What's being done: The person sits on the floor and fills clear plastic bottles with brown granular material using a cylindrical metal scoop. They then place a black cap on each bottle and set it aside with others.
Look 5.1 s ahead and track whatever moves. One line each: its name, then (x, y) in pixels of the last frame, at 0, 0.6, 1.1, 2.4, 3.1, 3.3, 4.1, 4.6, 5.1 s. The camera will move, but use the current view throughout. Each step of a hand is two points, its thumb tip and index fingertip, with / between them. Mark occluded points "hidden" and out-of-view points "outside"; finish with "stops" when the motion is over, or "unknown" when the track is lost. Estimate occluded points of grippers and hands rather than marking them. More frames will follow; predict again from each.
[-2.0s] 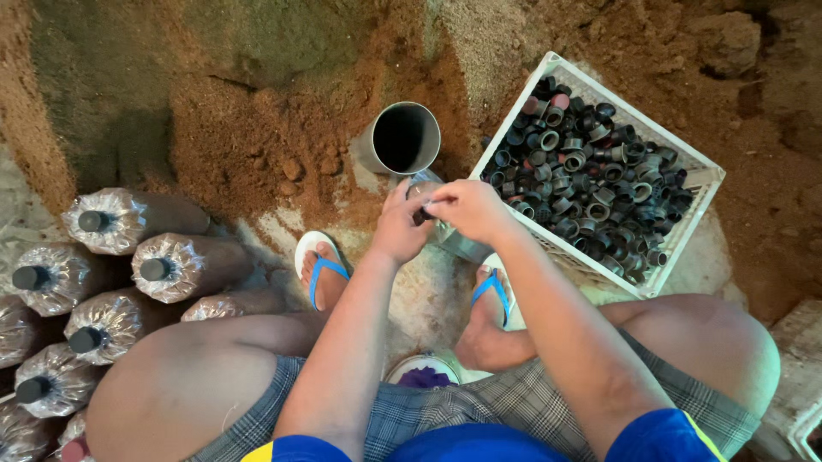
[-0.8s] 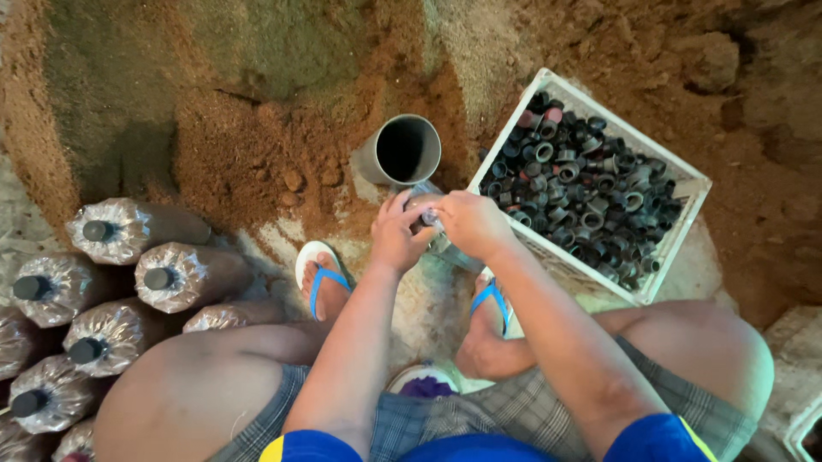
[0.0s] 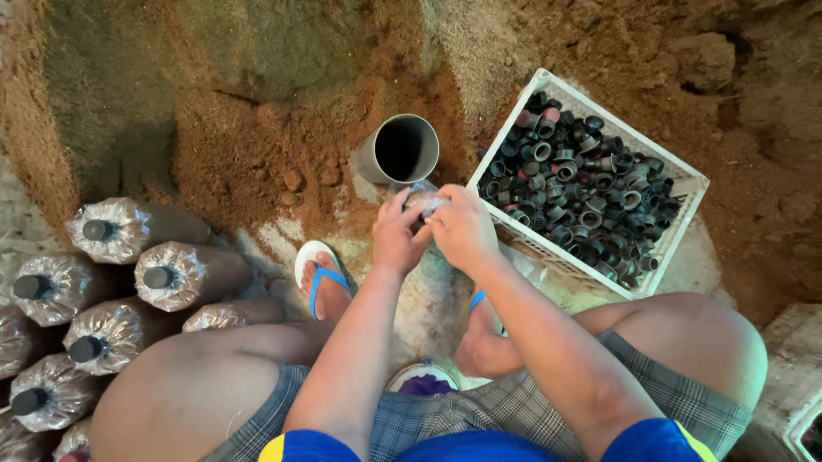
filled clear plastic bag with neck ring: (424, 209) (427, 209) (427, 210) (423, 213) (428, 217) (430, 211) (452, 196) (441, 208) (426, 207)
black cap: hidden hidden hidden hidden hidden hidden hidden (487, 170) (432, 221)
left hand: (430, 225)/(427, 207) (432, 226)/(431, 204) (436, 226)/(430, 202) (407, 210)/(398, 222) (437, 223)/(428, 202) (443, 229)/(436, 204) (463, 213)/(458, 186) (447, 226)/(446, 196) (441, 238)/(437, 206)
right hand: (428, 221)/(435, 222) (430, 227)/(447, 222) (425, 231)/(439, 229) (424, 235)/(427, 231) (429, 246)/(432, 236) (439, 247)/(437, 235) (485, 181)/(489, 178) (492, 169)/(489, 161) (438, 217)/(439, 208)

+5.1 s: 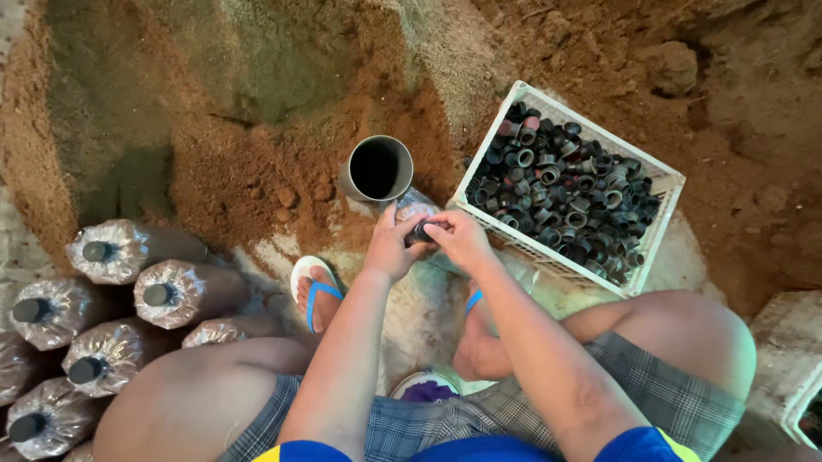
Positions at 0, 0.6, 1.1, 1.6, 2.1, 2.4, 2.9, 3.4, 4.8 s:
filled clear plastic bag with neck ring: (416, 218) (416, 223) (416, 230) (416, 226) (410, 231) (343, 243) (310, 271) (244, 250) (189, 210)
black cap: (423, 231) (427, 234) (425, 247) (424, 240) (416, 240) (353, 248) (308, 270) (241, 249) (166, 198)
left hand: (432, 247)/(426, 216) (425, 237)/(424, 218) (424, 235)/(394, 208) (422, 222)/(396, 202) (427, 216)/(391, 212) (345, 228)/(313, 244) (306, 258)/(291, 278) (239, 247)/(244, 260) (171, 206)/(214, 243)
right hand: (428, 227)/(429, 218) (423, 226)/(443, 217) (417, 225)/(435, 213) (418, 220)/(435, 209) (416, 217)/(425, 211) (346, 224)/(354, 215) (294, 259)/(321, 242) (242, 239)/(260, 221) (233, 206)/(237, 208)

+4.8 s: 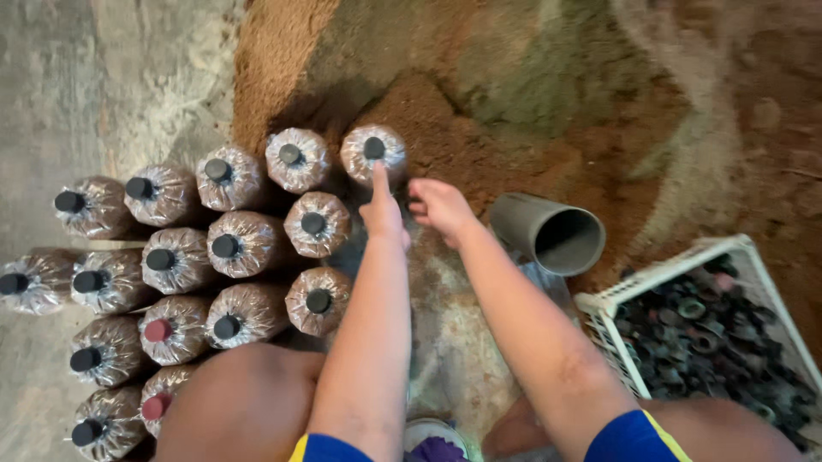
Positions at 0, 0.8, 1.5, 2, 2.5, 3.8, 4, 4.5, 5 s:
clear plastic bag: hidden (540, 301) (518, 304) (519, 286) (518, 269) (502, 265) (514, 266) (483, 236) (483, 175)
left hand: (382, 159)/(378, 201) (526, 323)/(522, 324) (514, 317)/(497, 311) (514, 305)/(491, 302) (510, 280)/(486, 232) (484, 273)/(484, 251) (549, 322)/(489, 236) (463, 242)/(474, 249) (491, 186)/(466, 180)
right hand: (416, 181)/(412, 180) (553, 345)/(560, 334) (535, 340)/(553, 324) (553, 323)/(550, 327) (549, 320)/(541, 309) (525, 260)/(529, 267) (524, 263)/(532, 274) (558, 267)/(551, 270) (609, 222)/(590, 241)

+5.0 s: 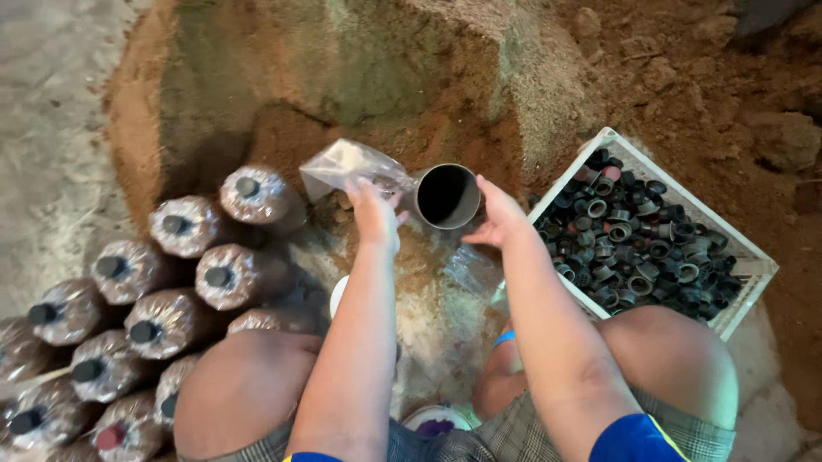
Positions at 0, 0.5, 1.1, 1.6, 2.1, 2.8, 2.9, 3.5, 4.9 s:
grey cylindrical scoop tube: (446, 196) (449, 213) (419, 241) (454, 235) (441, 298) (470, 311) (470, 310) (455, 315) (434, 304)
clear plastic bag: (353, 173) (365, 172) (362, 208) (397, 230) (371, 223) (377, 200) (379, 200) (387, 204) (397, 209)
left hand: (360, 180)/(345, 183) (386, 191)/(370, 188) (375, 226)/(360, 221) (415, 253)/(395, 234) (396, 256)/(373, 227) (386, 218)/(376, 202) (403, 223)/(405, 217) (396, 229)/(388, 226) (444, 279)/(393, 213)
right hand: (477, 169)/(482, 191) (465, 185)/(455, 191) (439, 269)/(446, 228) (472, 233)/(462, 228) (462, 271)/(452, 248) (457, 335)/(456, 238) (458, 338)/(457, 241) (438, 342)/(448, 247) (451, 240)/(448, 208)

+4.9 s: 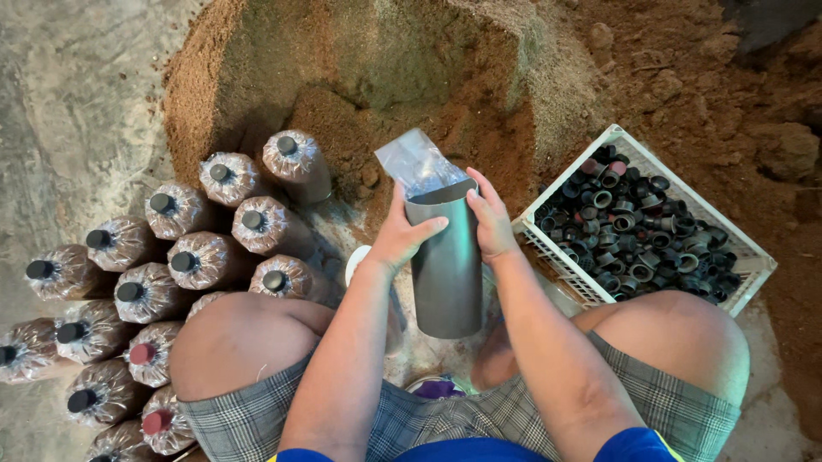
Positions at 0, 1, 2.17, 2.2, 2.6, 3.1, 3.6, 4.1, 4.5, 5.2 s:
grey cylindrical scoop tube: (446, 261) (455, 261) (455, 259) (455, 259) (455, 259) (453, 259) (458, 259) (456, 258) (464, 244) (468, 241)
clear plastic bag: (420, 164) (448, 151) (456, 142) (455, 140) (459, 138) (459, 135) (455, 134) (471, 134) (485, 122) (470, 133)
left hand: (458, 225)/(416, 170) (458, 201)/(423, 194) (417, 189)/(422, 184) (414, 188)/(422, 184) (429, 194)/(425, 186) (430, 199)/(421, 183) (425, 193)/(420, 186) (430, 180)/(409, 168) (442, 170)/(437, 173) (449, 169)/(452, 188)
right hand: (466, 195)/(465, 171) (496, 187)/(502, 173) (493, 179)/(475, 186) (492, 181)/(475, 183) (493, 185)/(486, 169) (488, 186)/(487, 165) (484, 184)/(489, 165) (495, 184)/(494, 174) (502, 171)/(494, 168) (487, 172)/(480, 171)

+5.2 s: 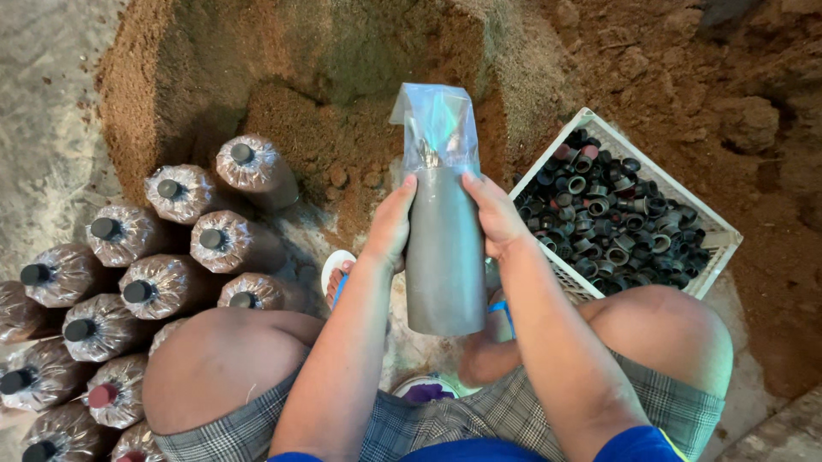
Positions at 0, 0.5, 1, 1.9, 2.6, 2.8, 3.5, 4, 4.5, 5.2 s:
grey cylindrical scoop tube: (444, 246) (433, 245) (395, 245) (406, 221) (372, 238) (370, 179) (377, 118) (388, 89) (405, 106) (409, 210)
clear plastic bag: (438, 132) (423, 163) (451, 188) (438, 307) (405, 315) (388, 276) (395, 214) (388, 196) (403, 226) (422, 286)
left hand: (418, 174)/(424, 192) (425, 197)/(416, 205) (413, 281)/(384, 204) (401, 247)/(375, 255) (407, 261)/(371, 271) (390, 215)/(358, 218) (397, 153)/(370, 143) (403, 150)/(367, 118) (421, 193)/(376, 137) (438, 218)/(410, 248)
right hand: (458, 173)/(452, 171) (439, 186)/(440, 182) (412, 260)/(414, 192) (403, 251)/(436, 226) (372, 261)/(390, 252) (361, 202)/(382, 203) (381, 162)/(399, 127) (383, 152)/(414, 98) (395, 188)/(443, 105) (412, 224)/(419, 237)

